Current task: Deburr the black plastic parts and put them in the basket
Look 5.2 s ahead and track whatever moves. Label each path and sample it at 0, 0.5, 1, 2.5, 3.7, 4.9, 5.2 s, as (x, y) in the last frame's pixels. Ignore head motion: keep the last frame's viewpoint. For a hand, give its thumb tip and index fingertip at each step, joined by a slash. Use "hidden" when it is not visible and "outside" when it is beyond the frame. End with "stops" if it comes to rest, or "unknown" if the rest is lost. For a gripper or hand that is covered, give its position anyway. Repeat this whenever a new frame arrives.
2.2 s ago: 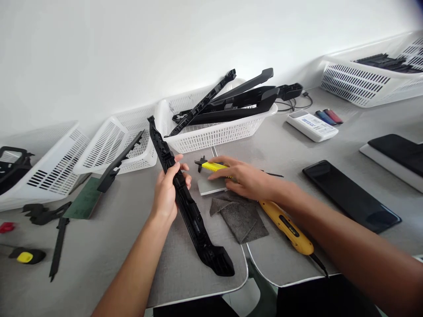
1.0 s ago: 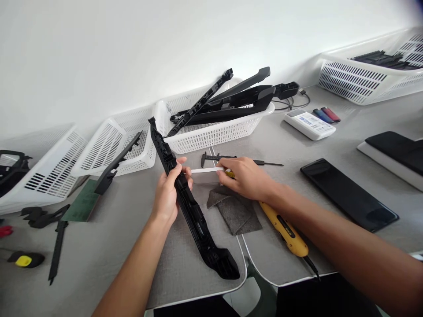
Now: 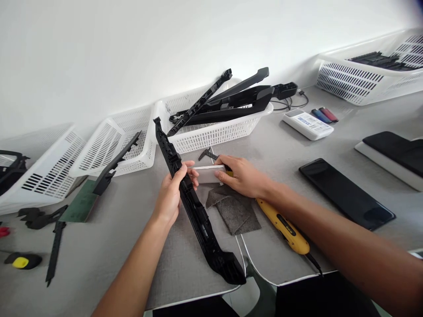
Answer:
long black plastic part: (190, 203) (191, 216) (198, 220) (193, 212) (202, 225) (198, 221) (195, 219)
white sanding block: (208, 172) (212, 157) (225, 143) (221, 153) (227, 163) (241, 134) (230, 141)
left hand: (190, 164)/(194, 164) (191, 167)/(207, 194) (213, 185)/(219, 182) (204, 178)/(212, 169) (224, 191)/(232, 185) (218, 199)/(224, 183) (209, 183)/(216, 182)
right hand: (216, 172)/(217, 173) (224, 145)/(223, 152) (232, 136)/(232, 145) (221, 165)/(212, 160) (227, 152)/(218, 152) (223, 153)/(234, 122) (218, 162)/(225, 128)

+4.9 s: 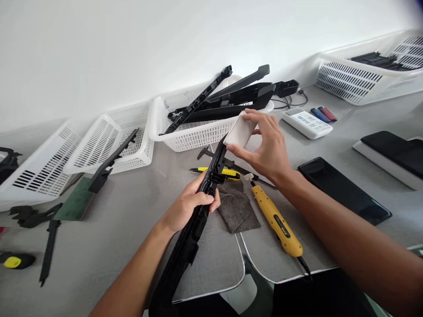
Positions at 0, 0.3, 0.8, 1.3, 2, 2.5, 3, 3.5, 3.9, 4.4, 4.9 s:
long black plastic part: (197, 220) (194, 218) (196, 215) (198, 218) (196, 218) (196, 221) (201, 220) (203, 222) (201, 225) (196, 219) (197, 209)
white sanding block: (241, 132) (230, 139) (225, 146) (218, 154) (225, 144) (223, 145) (245, 139) (240, 142) (223, 161) (228, 150) (219, 163)
left hand: (217, 198)/(223, 182) (208, 181)/(215, 181) (199, 168)/(215, 186) (198, 169)/(213, 189) (205, 172)/(217, 180) (209, 177)/(218, 182) (215, 182)/(225, 186) (216, 183)/(222, 192) (219, 185)/(223, 194) (212, 181)/(221, 181) (205, 174)/(215, 170)
right hand: (223, 152)/(233, 120) (217, 160)/(224, 126) (218, 160)/(216, 132) (212, 172)/(207, 159) (218, 167)/(220, 143) (216, 163)/(215, 141) (261, 117)/(255, 123) (244, 129)/(247, 118) (226, 139)/(232, 141) (238, 127)/(240, 132) (221, 144)/(220, 129)

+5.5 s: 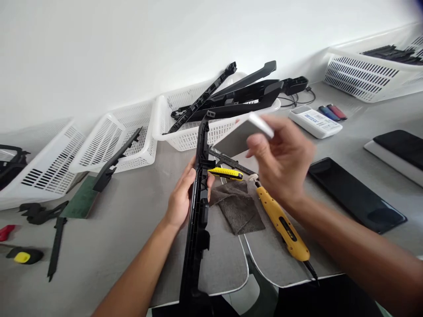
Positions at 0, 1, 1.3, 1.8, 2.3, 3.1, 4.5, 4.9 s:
long black plastic part: (200, 210) (224, 212) (214, 207) (213, 199) (212, 184) (203, 177) (219, 169) (222, 172)
white sanding block: (243, 137) (224, 162) (226, 153) (227, 163) (228, 159) (220, 176) (228, 163) (243, 147)
left hand: (196, 168)/(206, 157) (223, 189)/(223, 198) (215, 184)/(222, 190) (229, 208)/(229, 187) (224, 208)/(219, 163) (202, 185)/(212, 203) (203, 174)/(229, 180) (221, 184)/(234, 181)
right hand: (242, 141)/(237, 129) (221, 187)/(204, 131) (209, 180)/(210, 125) (207, 182)/(208, 144) (205, 186)/(207, 146) (206, 204)/(197, 172) (206, 190)/(209, 162) (225, 151)/(230, 131)

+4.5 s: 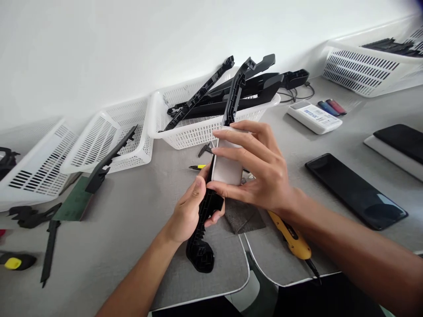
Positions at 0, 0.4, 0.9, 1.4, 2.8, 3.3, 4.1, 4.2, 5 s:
long black plastic part: (218, 167) (221, 170) (207, 177) (203, 169) (213, 173) (203, 169) (220, 162) (221, 163) (214, 155)
white sanding block: (227, 160) (243, 144) (218, 173) (227, 159) (219, 166) (207, 169) (225, 142) (228, 141) (246, 112)
left hand: (202, 173)/(228, 179) (220, 182)/(233, 179) (196, 170)/(218, 208) (190, 166)/(215, 206) (212, 177)/(228, 183) (185, 172)/(222, 184) (219, 184)/(227, 174) (222, 188)/(229, 170) (212, 179)/(219, 161)
right hand: (204, 189)/(208, 160) (224, 148)/(230, 127) (202, 202)/(196, 179) (205, 186)/(206, 167) (220, 143)/(233, 161) (216, 150)/(232, 167) (235, 128)/(256, 155) (239, 125)/(259, 154) (270, 98)/(271, 134)

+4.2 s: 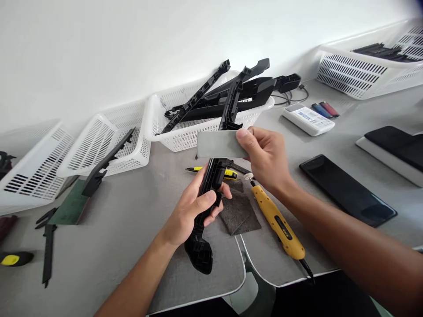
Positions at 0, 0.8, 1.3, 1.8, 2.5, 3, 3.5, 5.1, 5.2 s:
long black plastic part: (216, 166) (209, 159) (199, 164) (186, 162) (196, 155) (209, 146) (200, 144) (216, 136) (215, 135)
white sanding block: (223, 144) (240, 116) (209, 161) (190, 181) (214, 163) (213, 158) (199, 179) (213, 164) (216, 159)
left hand: (217, 191)/(224, 173) (207, 182)/(214, 164) (192, 169)/(206, 175) (166, 162)/(184, 170) (196, 169)/(210, 191) (197, 171)/(211, 186) (168, 166)/(202, 184) (188, 169)/(204, 180) (189, 170)/(204, 179)
right hand: (232, 130)/(253, 157) (262, 103)/(265, 137) (214, 177)/(233, 181) (202, 207)/(204, 207) (212, 177)/(208, 165) (210, 172)/(202, 159) (211, 186)/(192, 183) (213, 171)/(203, 164) (215, 168)/(205, 162)

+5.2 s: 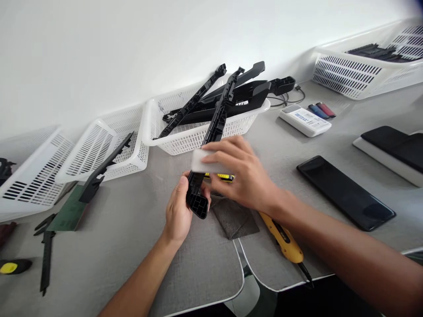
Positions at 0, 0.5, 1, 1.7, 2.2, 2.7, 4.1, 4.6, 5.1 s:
white sanding block: (213, 162) (221, 153) (202, 182) (221, 159) (216, 156) (192, 193) (199, 180) (197, 186) (201, 181)
left hand: (186, 174)/(202, 182) (183, 174)/(193, 170) unknown
right hand: (213, 172)/(202, 165) (216, 168)/(206, 158) (204, 190)/(191, 181) (217, 170)/(208, 160) (215, 169)/(201, 160) (194, 227)/(183, 213) (198, 196)/(187, 175) (192, 207)/(186, 180) (198, 198)/(186, 183)

